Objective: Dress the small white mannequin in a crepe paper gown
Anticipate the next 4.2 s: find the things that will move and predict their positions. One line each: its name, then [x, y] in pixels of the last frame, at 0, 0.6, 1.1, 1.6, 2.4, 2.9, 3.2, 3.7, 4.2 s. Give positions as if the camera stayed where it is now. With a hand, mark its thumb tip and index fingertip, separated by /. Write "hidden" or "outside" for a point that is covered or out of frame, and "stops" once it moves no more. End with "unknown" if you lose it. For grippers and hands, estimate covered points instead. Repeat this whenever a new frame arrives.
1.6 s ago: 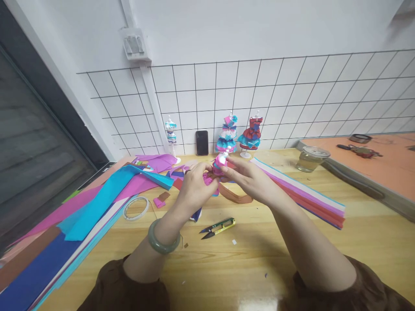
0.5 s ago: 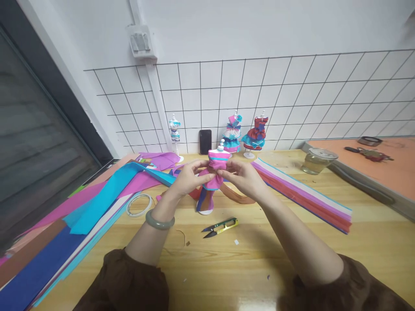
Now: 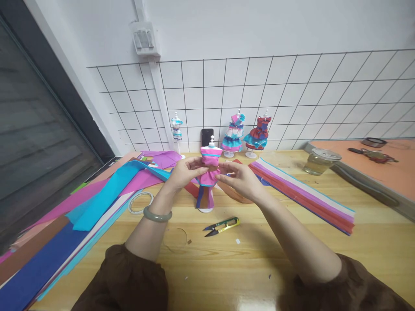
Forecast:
left hand: [211, 170]/[213, 161] [212, 174]/[215, 164] [213, 172]/[215, 165] [207, 172]/[211, 166] [212, 176]/[215, 169] [201, 164]/[204, 159] stops
right hand: [215, 177]/[212, 165] [214, 172]/[207, 169] [210, 176]/[207, 172] [212, 178]/[208, 172] [210, 183]/[206, 174] [213, 179]/[214, 164] [210, 168]/[210, 162] [205, 160]/[201, 159] [216, 210]/[215, 204]

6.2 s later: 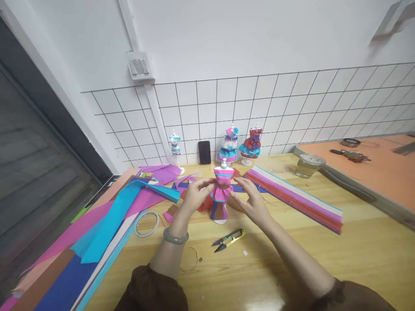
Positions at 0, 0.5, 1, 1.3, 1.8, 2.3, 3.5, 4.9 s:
small white mannequin in pink crepe gown with long striped skirt: [222, 191] [221, 192] [216, 188] [217, 189] [217, 190] [217, 190] [234, 191] [226, 198]
left hand: [215, 186]/[216, 180] [216, 187]/[218, 181] [213, 184]/[212, 179] [214, 184]/[215, 180] [213, 186]/[215, 179] [218, 189]/[213, 171] [233, 195]/[229, 185] [223, 188]/[224, 180]
right hand: [231, 194]/[231, 180] [221, 187]/[217, 182] [217, 183]/[211, 179] [217, 185]/[212, 180] [215, 187]/[211, 182] [219, 189]/[215, 174] [244, 167]/[240, 173] [228, 189]/[221, 178]

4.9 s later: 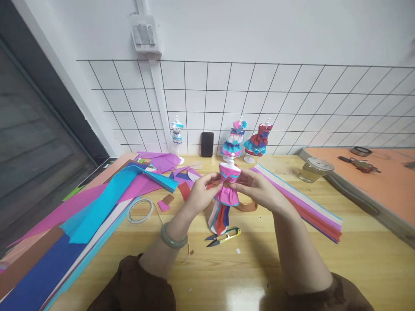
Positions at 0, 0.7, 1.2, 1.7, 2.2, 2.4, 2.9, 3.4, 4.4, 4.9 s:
left hand: [224, 184]/[226, 176] [227, 189]/[226, 175] [226, 187]/[224, 175] [223, 184]/[218, 173] [221, 182]/[221, 180] [222, 183]/[227, 180] [223, 184]/[228, 180] [225, 186]/[228, 182] [223, 183]/[219, 171] [224, 186]/[223, 177]
right hand: [230, 186]/[224, 173] [227, 184]/[224, 177] [225, 181]/[225, 174] [224, 181]/[222, 170] [226, 180]/[226, 167] [227, 180]/[226, 167] [227, 182]/[226, 170] [228, 186]/[225, 172] [228, 181]/[231, 158] [228, 181]/[229, 159]

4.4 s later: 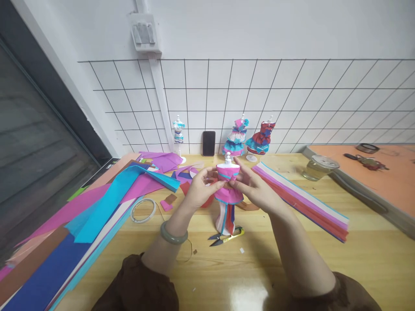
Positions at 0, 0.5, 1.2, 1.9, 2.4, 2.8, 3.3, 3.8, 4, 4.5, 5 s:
small white mannequin in pink crepe gown with long striped skirt: [228, 193] [226, 193] [221, 192] [220, 192] [218, 191] [216, 188] [206, 182] [206, 183] [207, 183] [214, 187] [216, 188]
yellow and black thread snips: [227, 237] [227, 237] [227, 237] [227, 237] [227, 237] [227, 237] [223, 239] [221, 242] [228, 206] [228, 194] [228, 189]
left hand: [226, 182]/[222, 170] [227, 185]/[226, 176] [222, 183]/[221, 174] [224, 185]/[222, 178] [221, 183]/[219, 176] [217, 180]/[214, 174] [207, 173]/[205, 166] [206, 173]/[204, 167] [208, 174]/[206, 168] [217, 178]/[214, 172] [223, 181]/[218, 174]
right hand: [230, 180]/[233, 157] [231, 180]/[231, 157] [225, 182]/[228, 187] [226, 181]/[227, 187] [226, 178]/[227, 183] [239, 204]/[239, 211] [230, 238]/[222, 231] [232, 242]/[220, 235] [235, 212]/[228, 209] [230, 195]/[224, 201] [230, 192]/[223, 194]

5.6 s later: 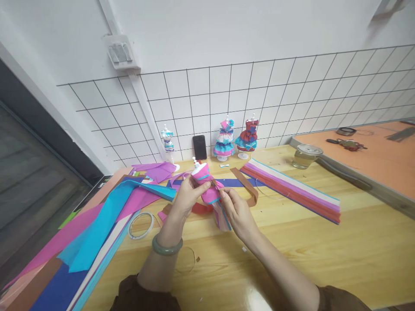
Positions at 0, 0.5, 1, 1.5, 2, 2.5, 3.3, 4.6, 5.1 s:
small white mannequin in pink crepe gown with long striped skirt: [209, 191] [210, 192] [209, 191] [210, 191] [211, 191] [212, 191] [203, 211] [222, 245] [223, 244]
yellow and black thread snips: [218, 188] [219, 189] [218, 188] [219, 188] [219, 189] [220, 187] [241, 205] [281, 220] [277, 257]
left hand: [215, 183]/[210, 177] [214, 183]/[210, 177] [214, 183]/[208, 175] [213, 183]/[208, 176] [212, 183]/[210, 176] [211, 178]/[211, 173] [212, 185]/[213, 184] [243, 220]/[246, 220] [242, 221]/[246, 218]
right hand: [221, 192]/[216, 196] [221, 192]/[220, 200] [221, 193]/[218, 199] [221, 193]/[218, 198] [220, 194]/[217, 194] [222, 193]/[218, 192] [243, 207]/[241, 204] [291, 223]/[299, 228] [281, 256]/[277, 246]

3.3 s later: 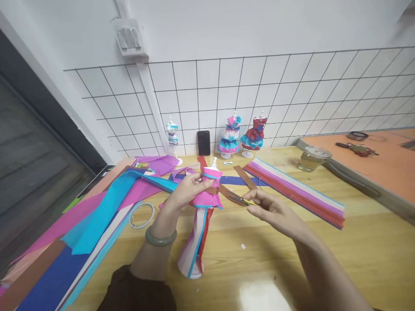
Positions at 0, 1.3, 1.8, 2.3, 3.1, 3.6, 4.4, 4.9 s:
small white mannequin in pink crepe gown with long striped skirt: [205, 206] [223, 240] [224, 239] [226, 246] [228, 256] [228, 261] [227, 265] [226, 267]
yellow and black thread snips: [247, 202] [295, 218] [282, 255] [278, 224] [264, 228] [266, 235] [268, 242] [267, 245]
left hand: [216, 181]/[217, 179] [246, 218]/[249, 217] [244, 218]/[248, 216] [247, 225]/[252, 223] [253, 235]/[258, 237] [255, 240]/[258, 241] [258, 246]/[258, 244] [256, 250]/[258, 250]
right hand: [247, 204]/[244, 202] [297, 224]/[304, 229] [282, 255]/[277, 245] [287, 224]/[281, 217] [274, 223]/[264, 219] [277, 231]/[263, 226] [281, 237]/[269, 233] [281, 240]/[271, 237]

